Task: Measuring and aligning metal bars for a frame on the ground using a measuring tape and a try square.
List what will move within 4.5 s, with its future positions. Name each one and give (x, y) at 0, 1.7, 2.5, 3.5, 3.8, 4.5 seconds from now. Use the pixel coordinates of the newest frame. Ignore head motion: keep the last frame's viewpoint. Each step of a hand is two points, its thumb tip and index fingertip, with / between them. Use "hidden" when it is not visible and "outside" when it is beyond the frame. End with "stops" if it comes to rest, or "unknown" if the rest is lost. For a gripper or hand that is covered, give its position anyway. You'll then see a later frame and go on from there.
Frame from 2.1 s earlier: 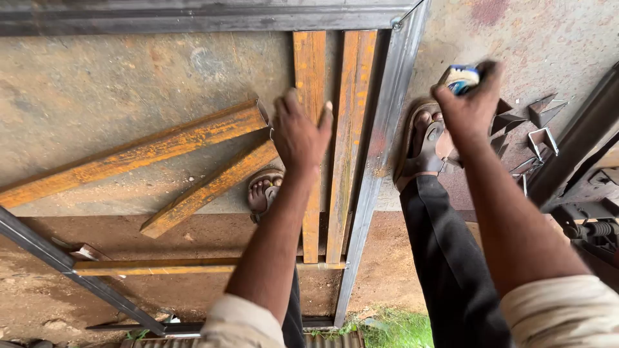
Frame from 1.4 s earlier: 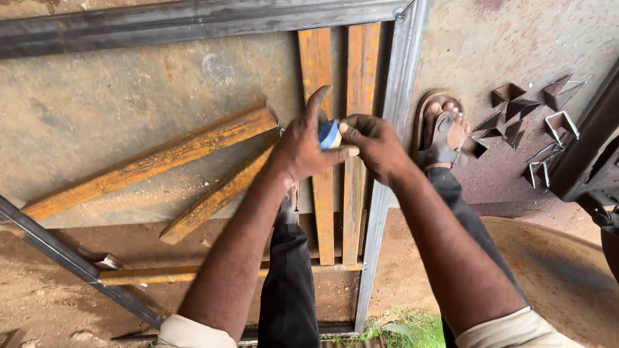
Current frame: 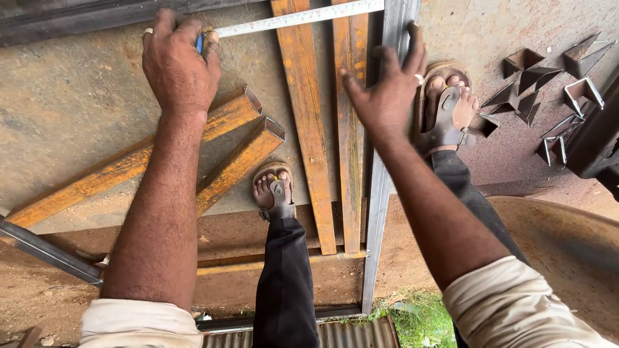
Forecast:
blue tape measure: (200, 44) (200, 57) (200, 55) (204, 53) (199, 58) (199, 56)
left hand: (213, 42)/(201, 27) (212, 56)/(202, 43) (214, 52)/(203, 38) (215, 54)/(204, 38) (215, 55)/(205, 40) (215, 58)/(204, 47)

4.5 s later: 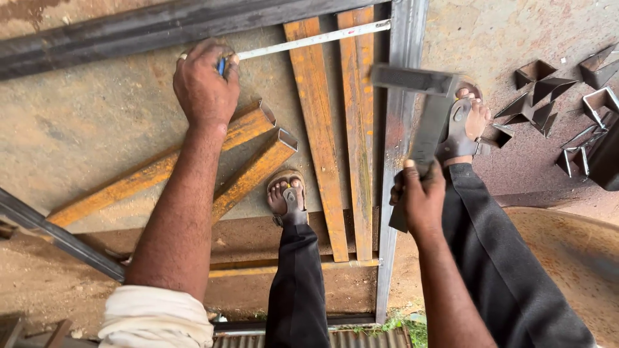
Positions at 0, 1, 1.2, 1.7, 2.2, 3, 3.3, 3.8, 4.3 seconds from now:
blue tape measure: (221, 65) (225, 67) (216, 113) (116, 288) (140, 343) (299, 260) (308, 265) (308, 264) (286, 275)
steel try square: (432, 126) (460, 139) (501, 154) outside outside (397, 324) (393, 321) (386, 317) (385, 316)
left hand: (236, 66)/(226, 56) (237, 69)/(228, 57) (232, 114)/(223, 103) (137, 287)/(130, 278) (161, 334)/(152, 327) (308, 258)/(303, 256) (315, 266)/(311, 262) (317, 264)/(312, 263) (296, 271)/(291, 268)
right hand: (412, 161)/(414, 163) (423, 173)/(427, 175) (463, 181)/(464, 178) outside outside (380, 337)/(382, 334) (375, 337)/(376, 334) (371, 336)/(376, 325) (368, 335)/(370, 328)

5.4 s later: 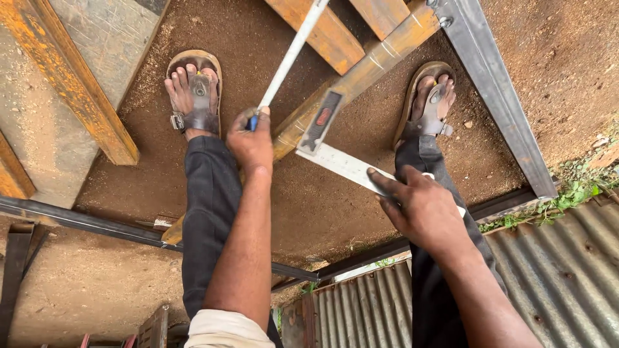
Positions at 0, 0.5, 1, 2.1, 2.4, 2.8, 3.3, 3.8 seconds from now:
blue tape measure: (252, 122) (248, 120) (260, 120) (265, 117) stops
steel try square: (339, 162) (329, 150) (332, 148) (333, 143) (326, 147) (332, 143) (334, 141) (339, 142)
left hand: (268, 114)/(261, 112) (262, 111)/(255, 112) (273, 113)/(264, 113) (278, 112)/(269, 111) stops
right hand: (381, 200)/(374, 169) (357, 181)/(350, 154) (360, 184)/(353, 156) (361, 180)/(355, 154) (360, 181)/(353, 154) (362, 182)/(354, 154) (362, 180)/(356, 152) (367, 180)/(361, 153)

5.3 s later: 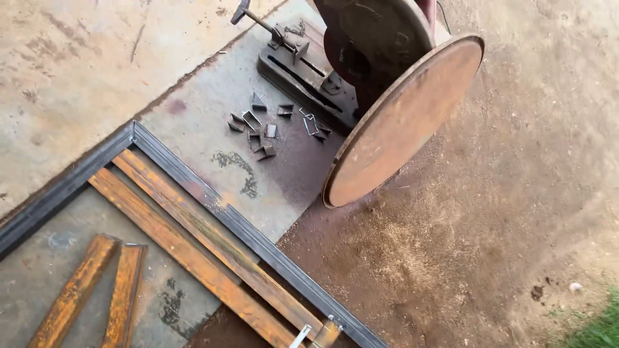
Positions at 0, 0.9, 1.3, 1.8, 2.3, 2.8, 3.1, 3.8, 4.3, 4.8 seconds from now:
blue tape measure: hidden outside outside outside outside outside outside (21, 223) (41, 211) (41, 206)
steel try square: hidden outside outside outside outside (164, 307) (133, 289) (106, 270) (82, 255) (72, 231)
right hand: (337, 330)/(342, 325) outside outside outside outside outside/(199, 316) (137, 326)/(163, 290) (108, 292)/(135, 267) (66, 282)/(103, 260) (82, 250)/(97, 229)

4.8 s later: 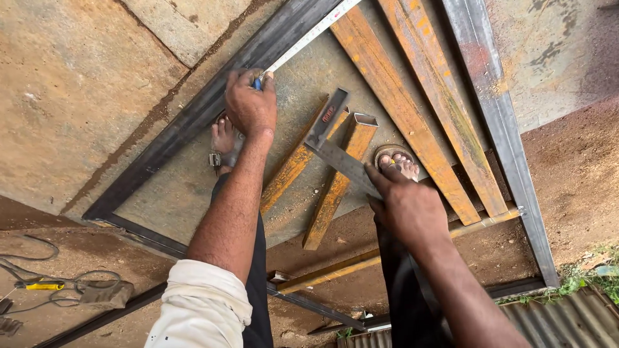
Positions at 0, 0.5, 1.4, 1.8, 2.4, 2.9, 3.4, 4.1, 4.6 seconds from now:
blue tape measure: (257, 83) (262, 86) (261, 94) (340, 36) (365, 19) (346, 66) (360, 152) (264, 79) (270, 81)
steel try square: (339, 159) (325, 124) (429, 129) (439, 122) (434, 117) (418, 122) (385, 86) (419, 87) (405, 107)
left hand: (272, 79)/(262, 75) (274, 79)/(267, 77) (283, 90)/(260, 68) (350, 62)/(368, 42) (362, 54)/(381, 30) (358, 76)/(356, 42) (370, 166)/(365, 116) (277, 77)/(268, 73) (283, 75)/(273, 72)
right hand: (372, 202)/(371, 165) (354, 158)/(354, 127) (431, 187)/(437, 164) (449, 177)/(444, 163) (454, 180)/(454, 159) (436, 184)/(441, 156) (380, 153)/(394, 131) (412, 146)/(417, 130) (421, 158)/(426, 136)

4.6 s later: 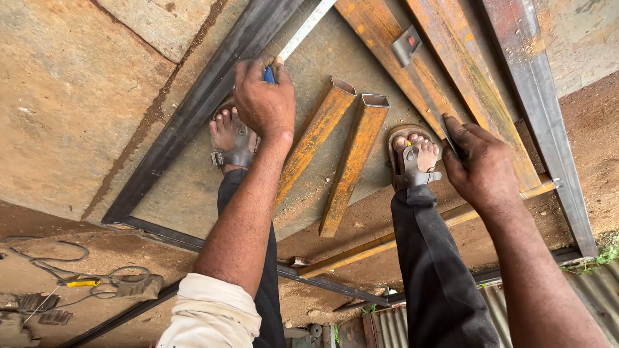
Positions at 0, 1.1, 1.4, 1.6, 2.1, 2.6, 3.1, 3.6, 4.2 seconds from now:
steel try square: (424, 89) (471, 51) (493, 47) (478, 49) (473, 56) (494, 51) (490, 48) (493, 46) (493, 61)
right hand: (446, 146)/(450, 120) (460, 114)/(457, 116) (472, 107)/(467, 109) (468, 107)/(466, 110) (463, 111)/(462, 114) (471, 109)/(468, 115) (467, 106)/(467, 112) (466, 103)/(465, 110) (468, 116)/(466, 124)

